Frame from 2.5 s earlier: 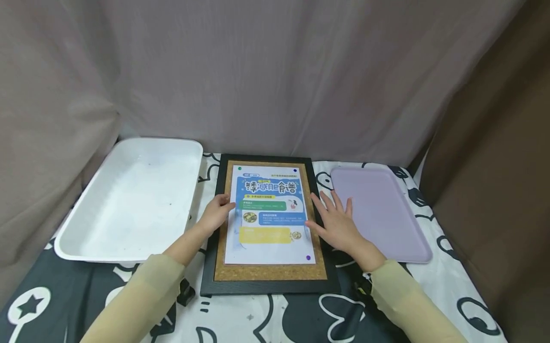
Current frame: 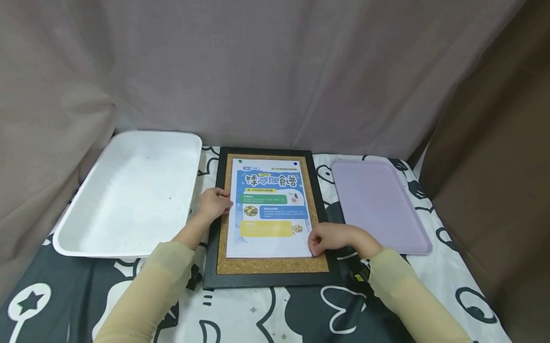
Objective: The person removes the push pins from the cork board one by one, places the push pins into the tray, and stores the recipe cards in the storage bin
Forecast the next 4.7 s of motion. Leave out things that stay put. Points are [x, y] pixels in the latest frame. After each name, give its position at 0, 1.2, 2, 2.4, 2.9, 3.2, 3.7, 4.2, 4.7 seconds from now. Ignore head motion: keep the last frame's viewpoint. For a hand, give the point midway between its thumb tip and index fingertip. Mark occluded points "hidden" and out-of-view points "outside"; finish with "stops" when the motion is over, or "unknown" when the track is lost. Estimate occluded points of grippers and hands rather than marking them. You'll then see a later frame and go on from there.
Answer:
purple push pin: hidden [320, 218] [341, 201] [353, 189] [361, 184] [362, 182] [359, 189] [360, 197] [361, 194]
right hand: [324, 253] [330, 218] [350, 200] [362, 188] [370, 183] [371, 181] [369, 190] [369, 196] [371, 192]

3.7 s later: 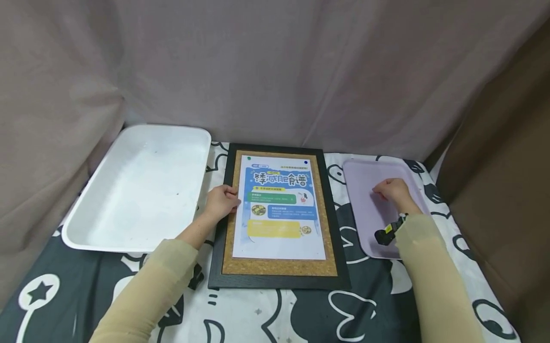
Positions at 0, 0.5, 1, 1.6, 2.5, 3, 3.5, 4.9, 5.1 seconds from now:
right hand: [383, 192] [382, 199] [384, 194] [386, 178] [333, 158] [316, 161] [314, 163] stops

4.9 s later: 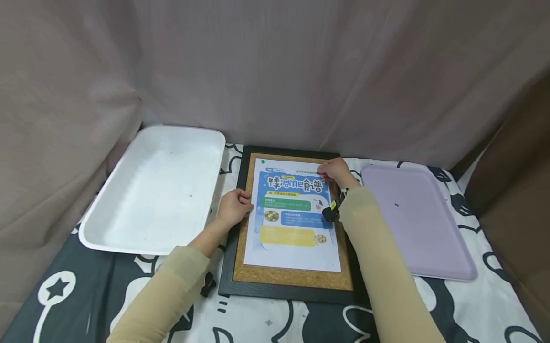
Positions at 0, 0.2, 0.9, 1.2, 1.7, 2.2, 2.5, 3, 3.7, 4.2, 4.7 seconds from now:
blue push pin: [319, 170] [319, 171] [326, 177] [329, 180] [342, 183] [353, 186] [364, 187] [383, 194] [399, 205] [399, 215] [395, 215]
right hand: [327, 170] [328, 170] [335, 177] [340, 179] [352, 183] [361, 185] [370, 188] [392, 193] [408, 201] [409, 211] [403, 214]

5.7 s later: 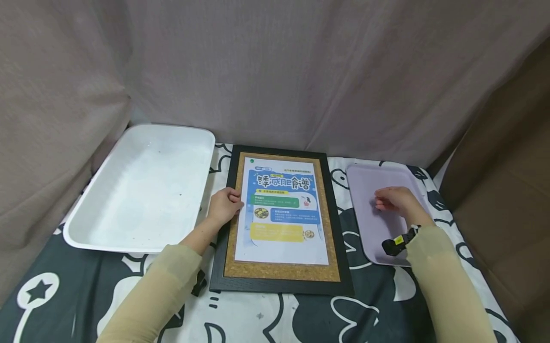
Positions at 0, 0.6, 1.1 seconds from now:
right hand: [382, 194] [338, 167] [309, 158]

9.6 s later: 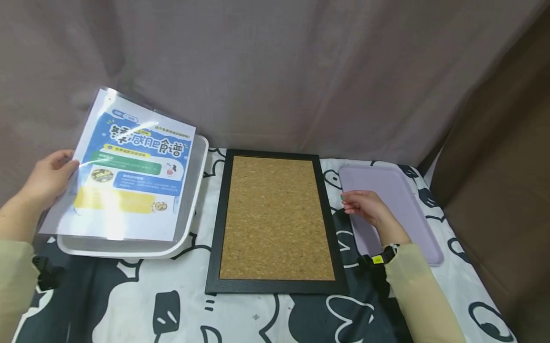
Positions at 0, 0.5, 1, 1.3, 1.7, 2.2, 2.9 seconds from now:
green push pin: [342, 196] [342, 197] [343, 197] [349, 197] [363, 199] [370, 207] [372, 222]
colorful printed recipe card: [129, 171] [133, 184] [140, 193] stops
left hand: [89, 156] [99, 165] [107, 178] [120, 174] [171, 161] [226, 173] [248, 185]
right hand: [351, 196] [351, 197] [351, 198] [358, 197] [371, 198] [378, 205] [380, 218]

